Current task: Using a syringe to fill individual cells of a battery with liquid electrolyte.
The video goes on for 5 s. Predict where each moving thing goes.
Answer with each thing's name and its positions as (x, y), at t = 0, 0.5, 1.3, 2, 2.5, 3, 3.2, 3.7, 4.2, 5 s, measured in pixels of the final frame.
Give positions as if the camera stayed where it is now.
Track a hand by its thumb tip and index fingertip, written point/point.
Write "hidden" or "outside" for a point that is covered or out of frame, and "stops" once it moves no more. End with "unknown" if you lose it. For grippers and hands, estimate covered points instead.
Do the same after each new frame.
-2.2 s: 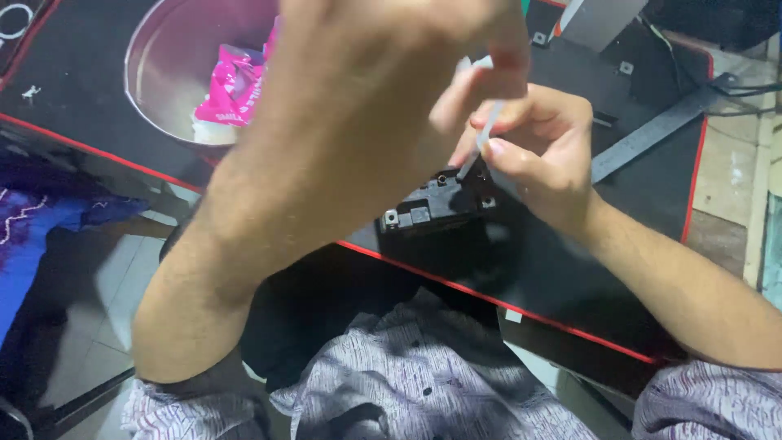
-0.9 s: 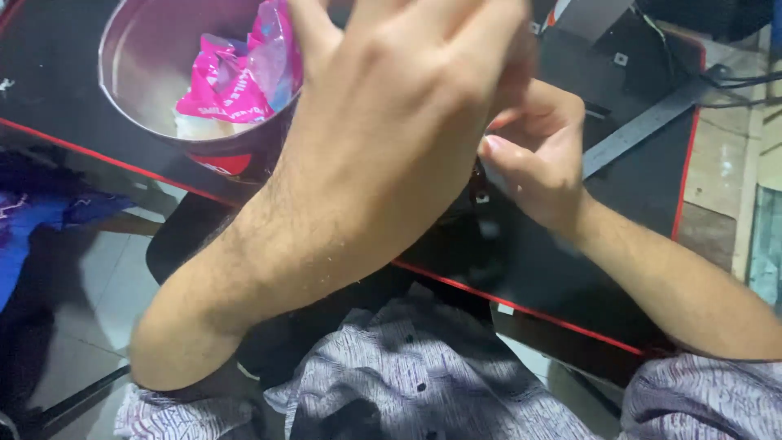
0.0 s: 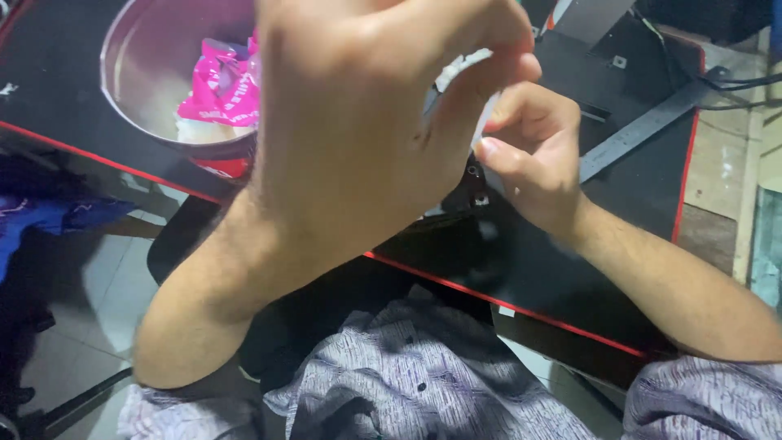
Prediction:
clear plastic syringe with white plunger: (484, 123) (477, 134) (467, 150) (478, 134) (486, 122) (490, 124) (493, 120) hidden hidden (481, 127)
left hand: (519, 44)/(493, 70) (476, 110)/(463, 135) (484, 120)/(468, 131) (494, 114)/(468, 108) (506, 70)/(495, 57) (498, 70)/(510, 39) (520, 50)/(515, 34) (508, 89)/(495, 88) (549, 54)/(515, 64) (531, 42)/(522, 49)
right hand: (480, 141)/(491, 139) (477, 136)/(492, 137) (484, 146)/(475, 128) (494, 137)/(470, 134) (493, 135)/(450, 123) (495, 138)/(460, 125) (498, 138)/(460, 127) (496, 136)/(470, 114) (495, 137)/(455, 137) (490, 133)/(453, 121)

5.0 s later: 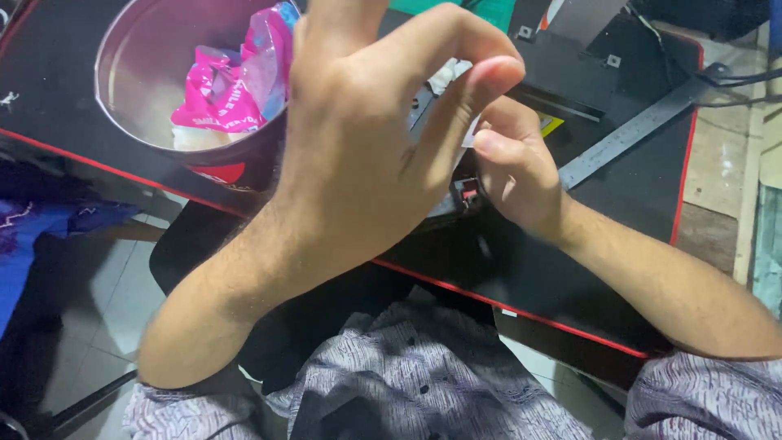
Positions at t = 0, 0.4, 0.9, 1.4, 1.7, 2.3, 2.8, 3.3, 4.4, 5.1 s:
clear plastic syringe with white plunger: (472, 132) (489, 113) stops
left hand: (508, 52)/(503, 58) (397, 188)/(372, 126) (341, 231)/(319, 210) (337, 237)/(317, 219) (324, 231)/(306, 221) (368, 362)/(340, 338) (290, 314)/(231, 283) (253, 273)/(187, 229) (252, 212)/(195, 206) (249, 210)/(195, 204)
right hand: (481, 137)/(445, 126) (502, 139)/(431, 138) (752, 12)/(697, 75) outside (747, 21)/(745, 70) (633, 8)/(560, 59) (577, 49)/(494, 88) outside/(616, 39) (661, 23)/(654, 79) (548, 51)/(613, 115)

